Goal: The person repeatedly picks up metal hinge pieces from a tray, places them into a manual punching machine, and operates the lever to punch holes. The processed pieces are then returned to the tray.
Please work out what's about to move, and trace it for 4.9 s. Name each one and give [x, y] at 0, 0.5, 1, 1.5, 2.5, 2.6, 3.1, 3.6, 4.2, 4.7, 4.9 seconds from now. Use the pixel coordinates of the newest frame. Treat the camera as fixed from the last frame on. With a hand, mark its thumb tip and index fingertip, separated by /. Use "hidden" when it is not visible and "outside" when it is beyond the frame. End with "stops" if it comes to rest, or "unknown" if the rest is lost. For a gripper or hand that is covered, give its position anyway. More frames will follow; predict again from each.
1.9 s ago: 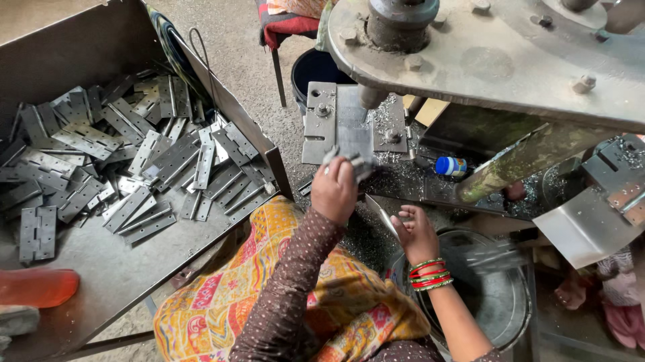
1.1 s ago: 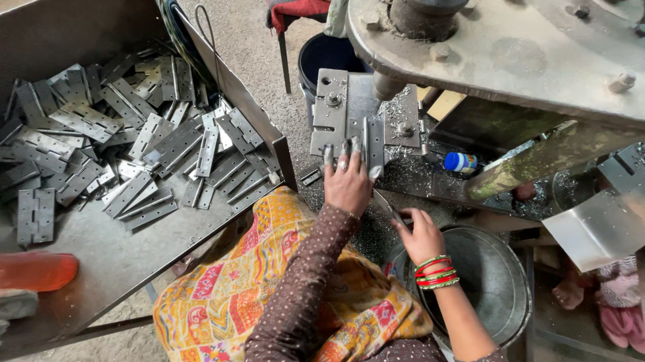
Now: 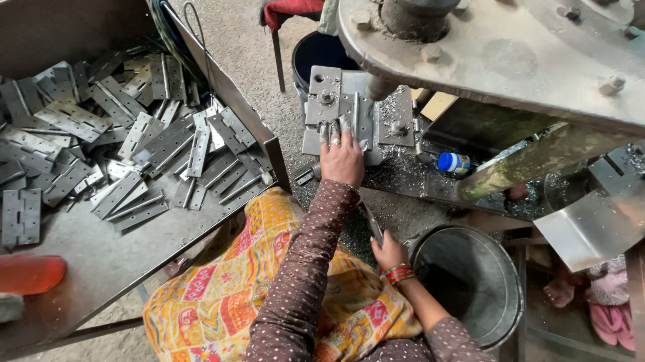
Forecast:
steel butt hinge: [356, 119] [359, 104] [355, 95] [359, 83] stops
steel butt hinge: [117, 194] [117, 194] [117, 194] [117, 194] [96, 194] [99, 195] [97, 196] [109, 189] [155, 181] [353, 151] [355, 144]
metal machine lever handle: [373, 225] [383, 221] [385, 213] [382, 215] [418, 194] [421, 192] [419, 194] [420, 191] [393, 197] [384, 216] [383, 213]
left hand: [352, 149]/[347, 137] [357, 138]/[354, 133] [356, 130]/[349, 130] [364, 139]/[363, 142] [122, 201]/[106, 189] [121, 204]/[107, 191] [127, 204]/[113, 196] [121, 199]/[112, 193] [153, 196]/[143, 190] [339, 168]/[331, 155] [342, 179]/[324, 165]
right hand: [372, 236]/[383, 237] [380, 236]/[394, 238] [384, 235]/[403, 233] [374, 233]/[383, 232] [410, 216]/[420, 215] [412, 215]/[422, 216] [411, 216]/[421, 217] [410, 213]/[421, 215] [390, 217]/[400, 218] [378, 232]/[397, 234] [378, 229]/[398, 229]

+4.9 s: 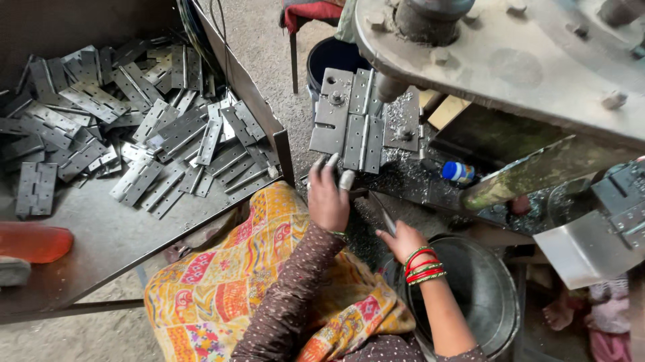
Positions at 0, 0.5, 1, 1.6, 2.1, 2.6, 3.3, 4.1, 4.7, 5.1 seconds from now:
steel butt hinge: [368, 93] [364, 81] [352, 60] hidden hidden hidden hidden hidden hidden hidden
steel butt hinge: [363, 144] [363, 131] [343, 104] [349, 130] [358, 124] [360, 110] [362, 99] [367, 162] [354, 134] [359, 139]
left hand: [347, 177]/[332, 161] [354, 167]/[354, 155] [330, 152]/[331, 137] [354, 158]/[344, 133] [353, 149]/[351, 140] [354, 145]/[355, 134] [355, 127]/[354, 125] [360, 184]/[363, 171] [349, 145]/[346, 124] [356, 161]/[352, 147]
right hand: [379, 232]/[398, 234] [374, 235]/[393, 236] [373, 240]/[387, 241] [372, 236]/[390, 238] [374, 243]/[385, 250] [378, 239]/[395, 242] [374, 242]/[387, 246] [394, 215]/[404, 210] [391, 221]/[398, 216] [385, 222]/[393, 217]

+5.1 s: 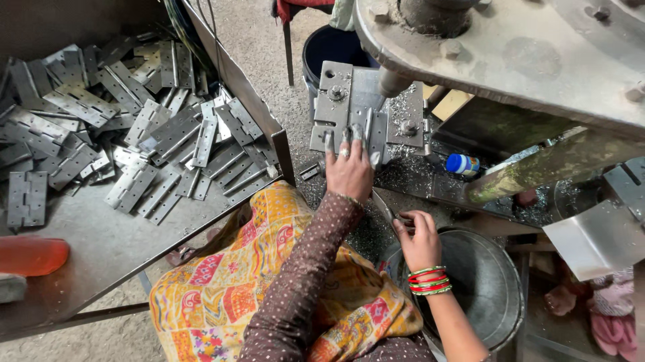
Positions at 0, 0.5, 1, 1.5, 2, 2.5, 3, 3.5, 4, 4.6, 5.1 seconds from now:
steel butt hinge: [368, 136] [365, 127] [365, 115] [363, 114] [364, 112] [371, 101] [370, 86] stops
steel butt hinge: [130, 187] [130, 187] [130, 187] [130, 187] [130, 187] [130, 187] [130, 187] [130, 187] [134, 175] [136, 174] [304, 144]
metal machine lever handle: [386, 210] [374, 222] [381, 219] [383, 214] [381, 217] [377, 221] [378, 221] [392, 199] [412, 203] [402, 204] [388, 217]
left hand: [364, 159]/[360, 144] [360, 159]/[356, 147] [361, 139]/[358, 132] [359, 140]/[356, 129] [357, 146]/[356, 135] [366, 141]/[361, 136] [361, 125]/[359, 118] [245, 168]/[238, 147] [140, 181]/[130, 168] [136, 190]/[131, 176] [292, 150]/[289, 129]
right hand: [397, 222]/[404, 216] [371, 238]/[383, 233] [379, 231]/[390, 231] [380, 233]/[390, 232] [379, 239]/[393, 239] [375, 235]/[387, 233] [376, 232]/[388, 231] [390, 224]/[400, 223] [407, 226]/[416, 227] [396, 224]/[406, 227] [381, 235]/[396, 233]

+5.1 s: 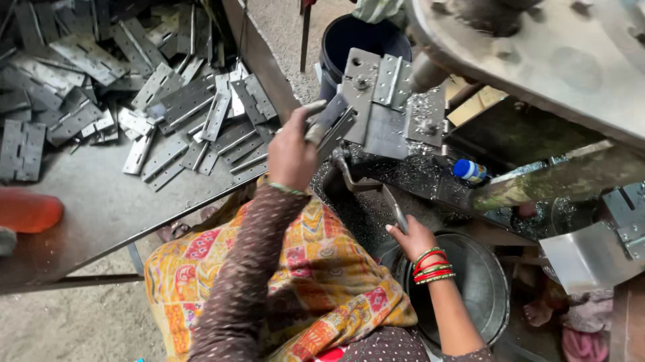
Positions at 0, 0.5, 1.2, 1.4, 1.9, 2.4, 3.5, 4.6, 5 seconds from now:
steel butt hinge: [393, 82] [393, 82] [394, 76] [394, 61] hidden hidden hidden hidden hidden
steel butt hinge: [331, 126] [390, 130] [388, 128] [387, 109] [391, 99] [393, 99] [403, 159] [393, 122] [390, 115]
metal machine lever handle: [396, 210] [396, 211] [390, 218] [390, 212] [393, 208] [388, 217] [404, 210] [398, 209] [380, 218]
left hand: [316, 131]/[315, 109] [383, 151]/[378, 139] [377, 151]/[374, 140] [381, 132]/[378, 121] [379, 137]/[378, 128] [379, 132]/[379, 121] [394, 181]/[396, 169] [387, 154]/[381, 143] [376, 151]/[374, 132]
right hand: [388, 227]/[402, 226] [389, 227]/[403, 226] [385, 233]/[399, 232] [388, 230]/[400, 232] [389, 231]/[404, 230] [383, 233]/[396, 236] [405, 218]/[414, 210] [396, 225]/[410, 216] [375, 232]/[386, 231]

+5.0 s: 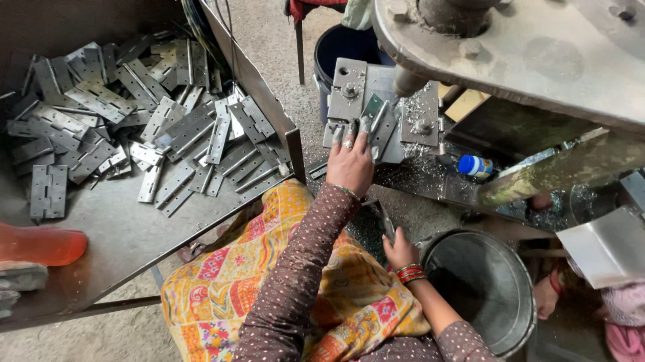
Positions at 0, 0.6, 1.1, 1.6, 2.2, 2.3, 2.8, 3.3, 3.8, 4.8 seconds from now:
steel butt hinge: [377, 121] [384, 117] [386, 103] [382, 90] [381, 81] stops
steel butt hinge: [192, 137] [192, 137] [192, 137] [192, 137] [192, 137] [192, 137] [192, 137] [193, 117] [192, 156] [286, 131]
metal machine lever handle: [386, 223] [392, 226] [396, 223] [397, 215] [399, 213] [402, 204] [407, 200] [417, 201] [412, 201] [402, 209]
left hand: [367, 158]/[365, 139] [376, 148]/[375, 135] [380, 132]/[379, 125] [373, 130]/[372, 128] [334, 174]/[336, 156] [290, 183]/[282, 170] [203, 147]/[186, 132] [186, 145]/[181, 131] [181, 174]/[182, 171] [276, 145]/[277, 142]
right hand: [381, 238]/[393, 236] [389, 237]/[401, 236] [391, 238]/[405, 238] [395, 237]/[410, 234] [390, 235]/[401, 230] [401, 225]/[416, 218] [401, 218]/[418, 206] [409, 220]/[427, 208] [407, 217]/[424, 208] [399, 225]/[415, 215]

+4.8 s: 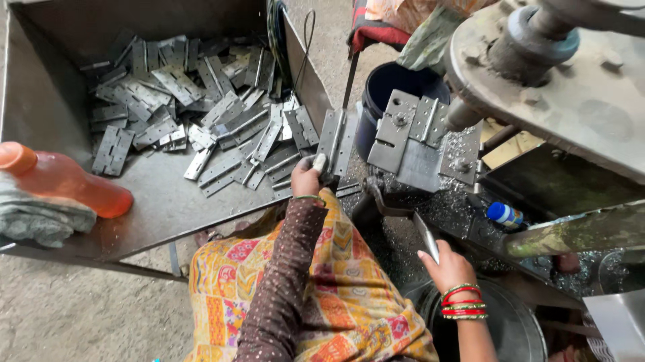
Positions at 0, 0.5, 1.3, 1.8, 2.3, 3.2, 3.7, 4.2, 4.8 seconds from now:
steel butt hinge: [429, 121] [429, 121] [429, 121] [429, 121] [431, 118] [434, 113] [433, 101] hidden hidden
steel butt hinge: [336, 142] [336, 147] [387, 165] [410, 170] [422, 164] [422, 159] [421, 147] [428, 138] [429, 124]
metal machine lever handle: [426, 237] [426, 238] [426, 241] [424, 242] [422, 240] [404, 251] [403, 253] [415, 252] [418, 247]
left hand: [324, 153]/[325, 150] [323, 155]/[326, 157] [373, 181]/[375, 178] [408, 196]/[406, 168] [428, 185]/[413, 168] [411, 183]/[410, 170] [412, 168]/[411, 164] [418, 163]/[418, 155] [416, 150]/[414, 149]
right hand: [421, 252]/[437, 246] [420, 252]/[436, 246] [420, 255]/[437, 251] [416, 258]/[437, 253] [414, 258]/[436, 251] [401, 265]/[415, 261] [401, 266]/[412, 266] [410, 267]/[422, 270] [414, 265]/[428, 268]

